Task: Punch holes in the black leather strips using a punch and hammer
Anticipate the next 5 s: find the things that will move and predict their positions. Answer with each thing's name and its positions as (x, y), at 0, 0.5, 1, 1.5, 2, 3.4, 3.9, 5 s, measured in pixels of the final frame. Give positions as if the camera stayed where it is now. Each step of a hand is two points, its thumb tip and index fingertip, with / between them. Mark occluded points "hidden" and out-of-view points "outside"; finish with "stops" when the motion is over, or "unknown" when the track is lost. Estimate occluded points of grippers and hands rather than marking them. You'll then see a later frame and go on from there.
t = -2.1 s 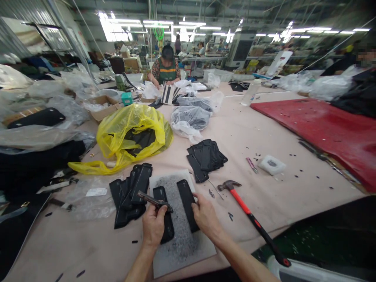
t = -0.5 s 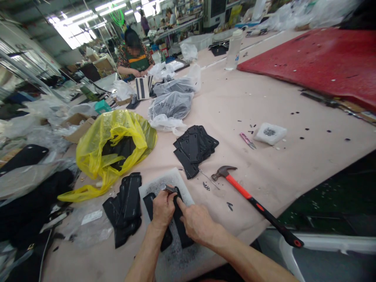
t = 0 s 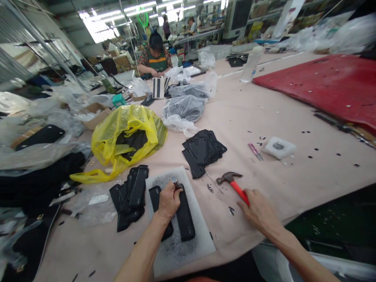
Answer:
metal hole punch: (177, 186) (178, 183) (178, 183) (178, 182) (177, 185) (166, 195) (162, 199) (169, 200)
red and black claw hammer: (248, 202) (237, 206) (211, 188) (213, 190) (243, 198) (246, 200) stops
black leather strip: (184, 213) (184, 213) (184, 213) (184, 213) (184, 213) (175, 188) stops
left hand: (178, 188)/(180, 187) (177, 189)/(179, 189) (178, 190)/(180, 189) (178, 189)/(180, 188) (177, 189)/(179, 190) (175, 201)/(178, 198) (174, 202)/(176, 199) (177, 202)/(180, 199)
right hand: (241, 198)/(243, 196) (231, 199)/(232, 210) (198, 195)/(209, 204) (205, 188)/(213, 198) (233, 192)/(233, 190) (184, 214)/(178, 188) (183, 212)/(179, 187) (183, 211)/(179, 186)

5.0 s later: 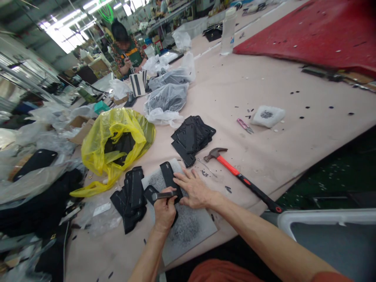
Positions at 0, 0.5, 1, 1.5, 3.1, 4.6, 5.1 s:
metal hole punch: (164, 195) (170, 191) (174, 191) (175, 191) hidden hidden hidden
red and black claw hammer: (240, 176) (240, 177) (237, 189) (214, 192) hidden hidden (245, 180)
right hand: (181, 202)/(173, 180) (228, 178)/(230, 170) (222, 180)/(225, 188) (188, 214)/(203, 218) unknown

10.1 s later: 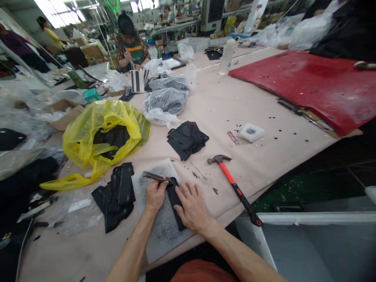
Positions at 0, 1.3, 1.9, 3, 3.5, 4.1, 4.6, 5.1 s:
metal hole punch: (157, 178) (171, 179) (170, 175) hidden hidden (169, 178) (151, 176) (158, 187)
red and black claw hammer: (233, 184) (230, 181) (229, 174) (208, 169) (230, 184) stops
right hand: (177, 206)/(175, 188) (219, 184)/(221, 175) (217, 171)/(216, 180) (215, 178)/(224, 180) unknown

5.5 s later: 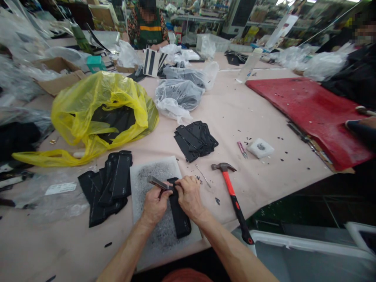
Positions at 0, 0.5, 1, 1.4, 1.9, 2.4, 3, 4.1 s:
metal hole punch: (160, 184) (161, 183) (161, 183) (161, 183) (157, 177) (161, 183) (161, 183) (175, 181)
red and black claw hammer: (233, 196) (233, 196) (233, 196) (233, 196) (233, 196) (233, 196) (233, 196) (235, 204)
black leather strip: (179, 208) (179, 208) (179, 208) (179, 208) (172, 174) stops
right hand: (179, 186)/(175, 186) (218, 202)/(214, 195) (234, 229)/(227, 229) (196, 236)/(193, 215) (174, 194)/(175, 176) (174, 197)/(178, 175) (178, 193)/(178, 175) (229, 205)/(231, 207)

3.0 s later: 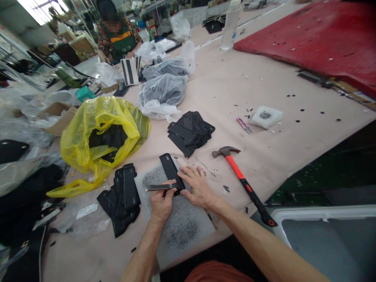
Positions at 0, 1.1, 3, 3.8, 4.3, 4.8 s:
metal hole punch: (161, 187) (175, 181) (173, 186) (156, 190) (160, 180) (163, 181)
red and black claw hammer: (243, 180) (243, 189) (243, 173) stops
left hand: (173, 187)/(174, 183) (177, 189)/(179, 185) (176, 177)/(181, 171) (165, 191)/(167, 186) (168, 184)/(171, 179) (168, 185)/(171, 179)
right hand: (182, 192)/(178, 174) (235, 192)/(238, 194) (196, 185)/(189, 175) (184, 191)/(178, 187) (185, 189)/(183, 191) (221, 167)/(217, 160)

